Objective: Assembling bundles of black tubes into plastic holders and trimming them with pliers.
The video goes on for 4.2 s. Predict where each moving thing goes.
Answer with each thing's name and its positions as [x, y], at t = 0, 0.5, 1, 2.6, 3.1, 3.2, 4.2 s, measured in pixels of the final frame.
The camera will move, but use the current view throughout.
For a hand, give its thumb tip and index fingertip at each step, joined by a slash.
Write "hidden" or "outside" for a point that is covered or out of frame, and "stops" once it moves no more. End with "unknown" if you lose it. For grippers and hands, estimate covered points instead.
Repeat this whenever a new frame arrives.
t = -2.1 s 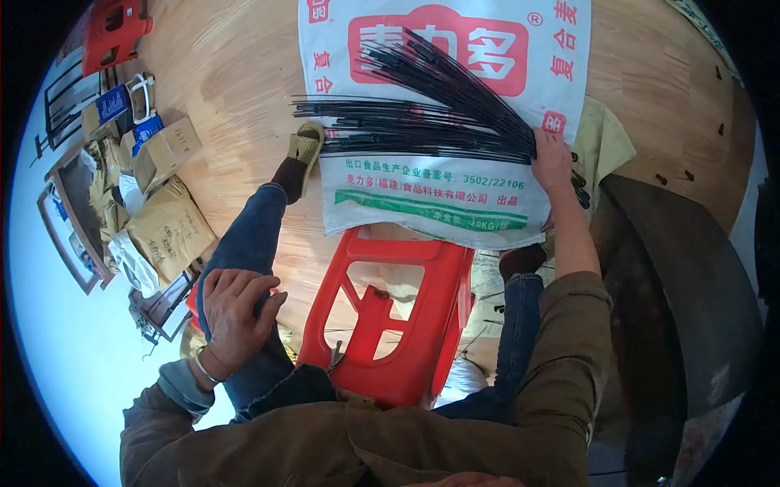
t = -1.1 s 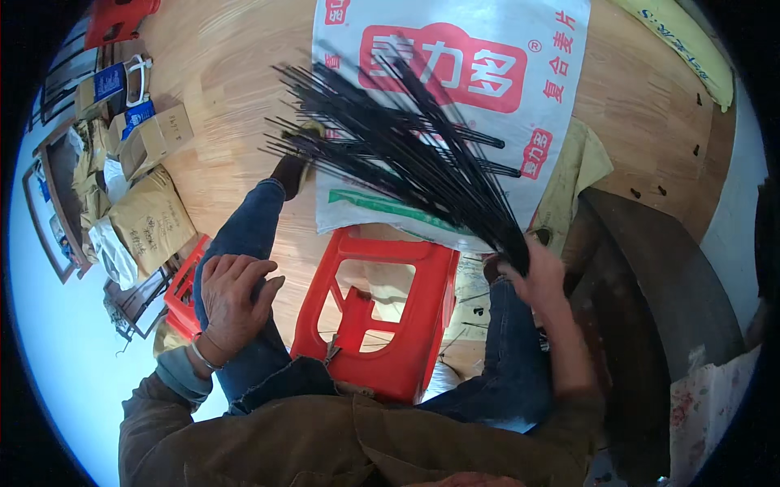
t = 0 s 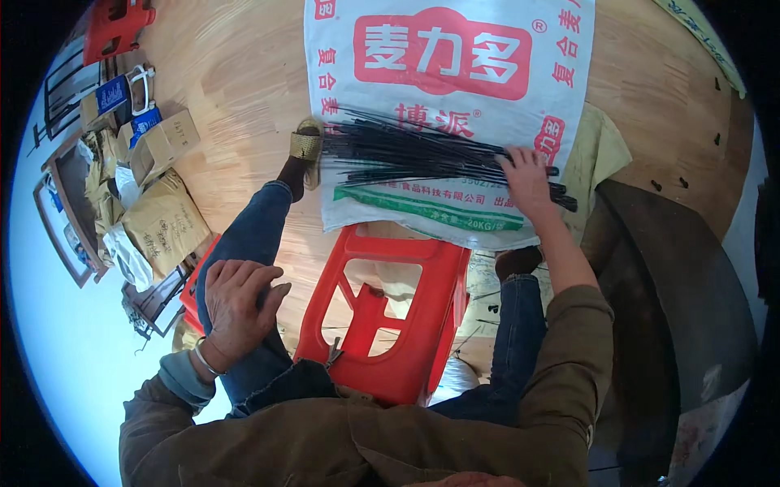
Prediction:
large bundle of assembled black ribs: [436, 153] [425, 154] [430, 153] [424, 168] [432, 171] stops
left hand: [282, 289]/[276, 276] [281, 285]/[276, 272] [287, 287]/[283, 273] [294, 293]/[285, 277] [329, 234]/[335, 222] [329, 232]/[334, 219] [388, 324]/[405, 311]
right hand: [511, 179]/[502, 160] [468, 191]/[447, 163] [561, 184]/[549, 185] [468, 184]/[450, 161] [432, 237]/[426, 204] [433, 247]/[429, 217] [449, 389]/[473, 372]

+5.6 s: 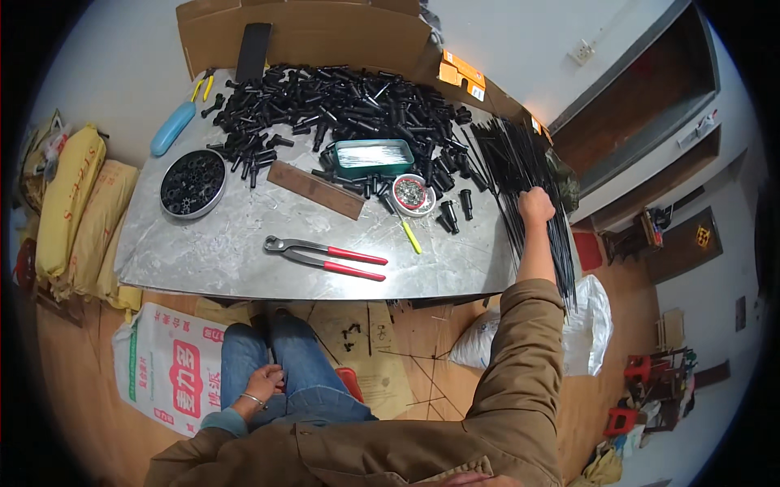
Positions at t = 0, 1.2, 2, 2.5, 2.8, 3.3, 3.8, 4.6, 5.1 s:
small bundle of thin black ribs: [526, 195] [509, 155] [291, 162] [256, 183] [274, 185] [303, 193] [289, 184] [224, 162] [336, 179]
left hand: [282, 373]/[282, 369] [514, 183]/[503, 204] [315, 84]/[327, 121] [244, 61]/[284, 83] [272, 74]/[300, 103] [309, 112]/[289, 143] [279, 77]/[277, 100] [222, 52]/[241, 80] [341, 73]/[356, 103]
right hand: [525, 197]/[530, 198] [508, 167]/[514, 165] [268, 217]/[271, 230] [254, 284]/[257, 260] [278, 280]/[284, 249] [320, 255]/[314, 248] [300, 231]/[305, 229] [460, 179]/[452, 198] [338, 219]/[334, 221]

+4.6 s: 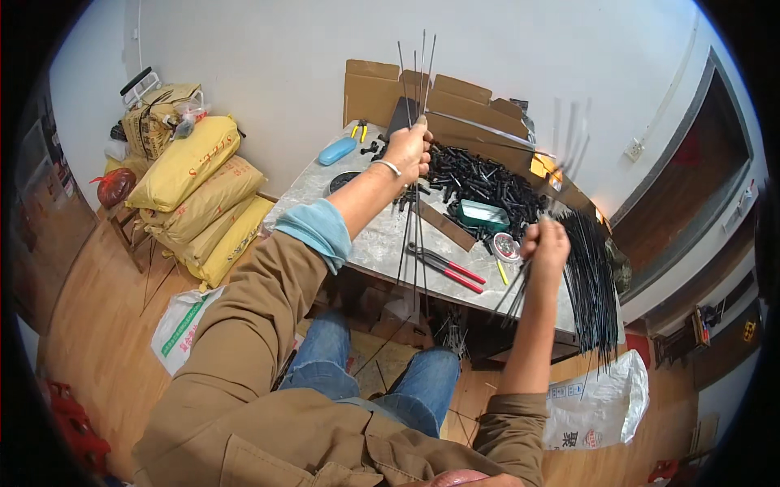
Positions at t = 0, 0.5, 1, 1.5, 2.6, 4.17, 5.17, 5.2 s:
small bundle of thin black ribs: [414, 177] [479, 204] [460, 193] [441, 195] [432, 244] [431, 249] [430, 236] [431, 237]
red-handled pliers: [445, 267] [445, 267] [445, 267] [478, 267] [491, 227] stops
left hand: [423, 115]/[430, 136] [488, 150]/[492, 169] [469, 153]/[475, 155] [461, 179]/[469, 180] [433, 268]/[438, 269] [460, 216]/[468, 216] stops
right hand: [542, 215]/[537, 225] [481, 220]/[476, 223] [485, 253]/[485, 255] [480, 275]/[489, 251] [453, 185]/[442, 184] [505, 257]/[502, 258] [510, 208]/[513, 205] [498, 209]/[500, 206]

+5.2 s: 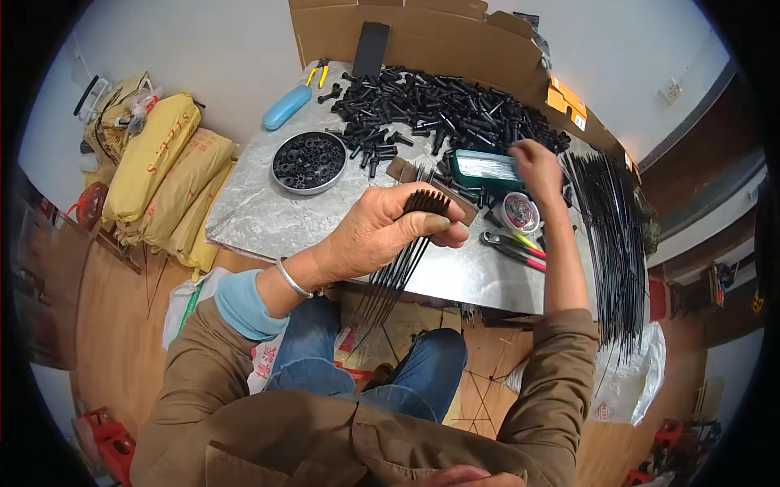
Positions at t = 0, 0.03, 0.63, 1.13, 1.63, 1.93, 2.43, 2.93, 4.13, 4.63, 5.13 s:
small bundle of thin black ribs: [402, 253] [404, 254] [399, 259] [399, 266] [395, 267] [396, 271] [400, 273] [397, 277] [417, 259] [421, 265] [423, 264]
left hand: [447, 223]/[463, 218] [448, 222]/[463, 217] [444, 220]/[460, 216] [445, 219]/[462, 216] [445, 219]/[459, 218] [447, 223]/[460, 224] [452, 228]/[462, 230] [447, 251]/[458, 236] [417, 301]/[437, 255] [425, 302]/[437, 238] [424, 303]/[440, 246]
right hand: [533, 162]/[536, 157] [517, 162]/[519, 158] [517, 158]/[517, 156] [480, 203]/[484, 208] [469, 207]/[466, 197] [469, 213]/[463, 201] [475, 209]/[482, 208] [466, 217]/[464, 212] [433, 195]/[439, 191] [431, 166]/[436, 162] [463, 143]/[472, 139]

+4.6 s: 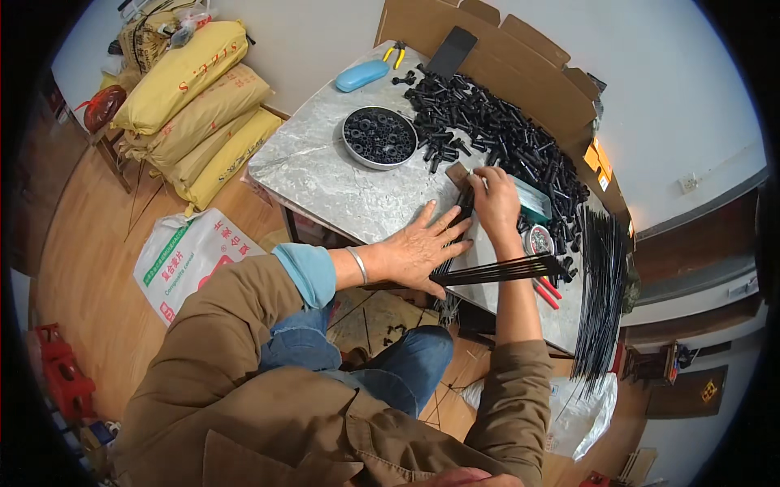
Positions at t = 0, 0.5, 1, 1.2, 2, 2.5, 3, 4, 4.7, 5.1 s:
thin silver wire: hidden hidden hidden hidden hidden [524, 202] [492, 199] [486, 195] stops
left hand: [445, 296]/[471, 242] [444, 298]/[472, 250] [443, 295]/[469, 239] [439, 295]/[468, 242] [428, 300]/[467, 250] [425, 299]/[462, 245] [417, 300]/[462, 246] [431, 302]/[460, 247] stops
right hand: [481, 177]/[484, 174] [513, 167]/[520, 166] [526, 190]/[530, 189] [525, 202]/[528, 200] [469, 178]/[472, 180] [532, 205]/[532, 203] [507, 202]/[507, 198] [497, 201]/[495, 196] [496, 200]/[493, 195] [494, 195]/[493, 189]

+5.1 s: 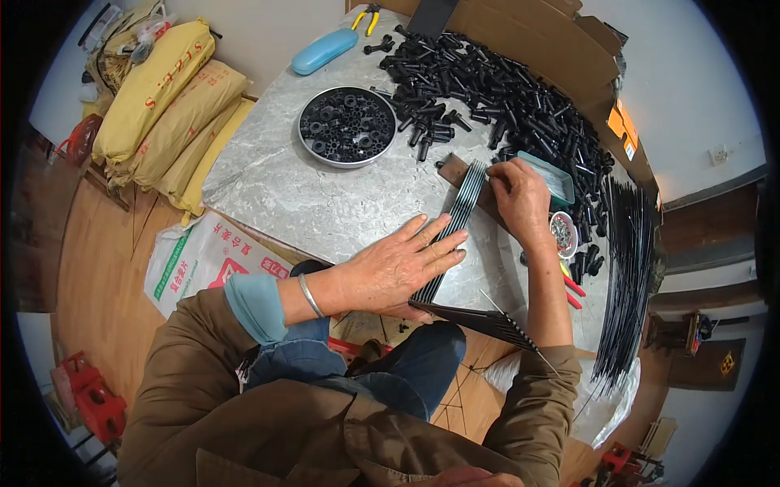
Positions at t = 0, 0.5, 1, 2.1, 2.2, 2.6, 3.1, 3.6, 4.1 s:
thin silver wire: [518, 330] [524, 316] [527, 313] [500, 340] [501, 340] [503, 341] [507, 343] hidden hidden
right hand: [500, 178]/[498, 171] [495, 170]/[494, 163] [501, 179]/[499, 174] [518, 197]/[512, 192] [523, 201]/[517, 195] [528, 209]/[522, 201] [529, 209]/[523, 201] [526, 207]/[520, 202] [523, 201]/[517, 196]

